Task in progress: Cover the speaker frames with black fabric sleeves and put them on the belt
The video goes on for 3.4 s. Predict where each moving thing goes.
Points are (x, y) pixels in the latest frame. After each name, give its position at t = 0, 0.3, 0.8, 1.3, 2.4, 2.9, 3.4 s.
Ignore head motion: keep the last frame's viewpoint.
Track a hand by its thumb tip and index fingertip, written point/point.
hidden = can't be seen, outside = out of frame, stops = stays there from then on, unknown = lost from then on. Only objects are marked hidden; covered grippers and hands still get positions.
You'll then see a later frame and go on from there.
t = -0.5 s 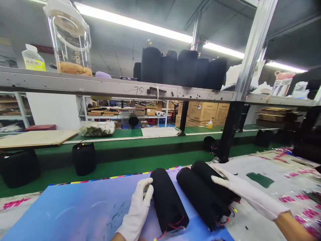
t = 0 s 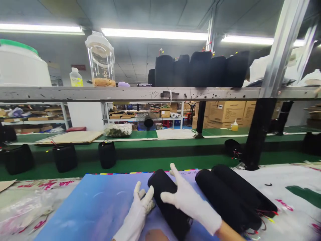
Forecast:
black fabric-covered speaker with wires: (170, 203) (156, 195) (157, 198) (155, 207) (158, 214) (157, 211) (160, 215)
left hand: (149, 182)/(139, 180) (159, 211)/(145, 171) (157, 209)/(145, 172) (156, 207)/(145, 175) (139, 185)/(147, 179) (146, 182)/(150, 176) (138, 196)/(142, 184)
right hand: (164, 195)/(173, 165) (156, 234)/(159, 169) (153, 228)/(151, 178) (158, 240)/(147, 180) (164, 193)/(155, 180) (168, 174)/(157, 178) unknown

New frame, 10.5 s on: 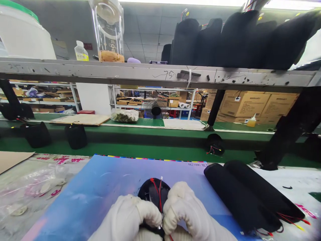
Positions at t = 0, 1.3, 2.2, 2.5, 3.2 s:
black fabric-covered speaker with wires: (154, 204) (162, 213) (163, 222) (161, 216) (166, 216)
right hand: (162, 233)/(170, 233) (181, 205)/(174, 195) (166, 197)/(175, 195) (191, 186)/(176, 181) (194, 218)/(190, 225)

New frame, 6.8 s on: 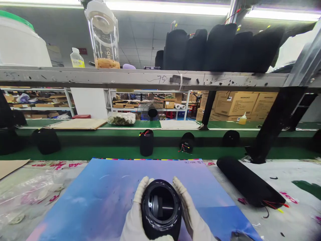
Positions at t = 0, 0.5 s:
left hand: (160, 229)/(146, 178) (156, 203)/(153, 173)

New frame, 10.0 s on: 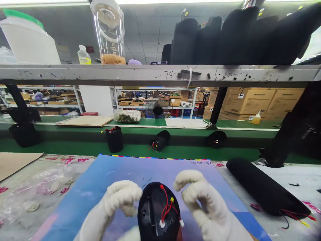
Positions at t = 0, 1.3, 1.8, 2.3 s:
black fabric-covered speaker with wires: (159, 214) (159, 214) (137, 151) (140, 135)
black fabric-covered speaker with wires: (161, 141) (161, 141) (219, 145) (276, 150)
right hand: (186, 196)/(185, 200) (162, 137)/(165, 132) unknown

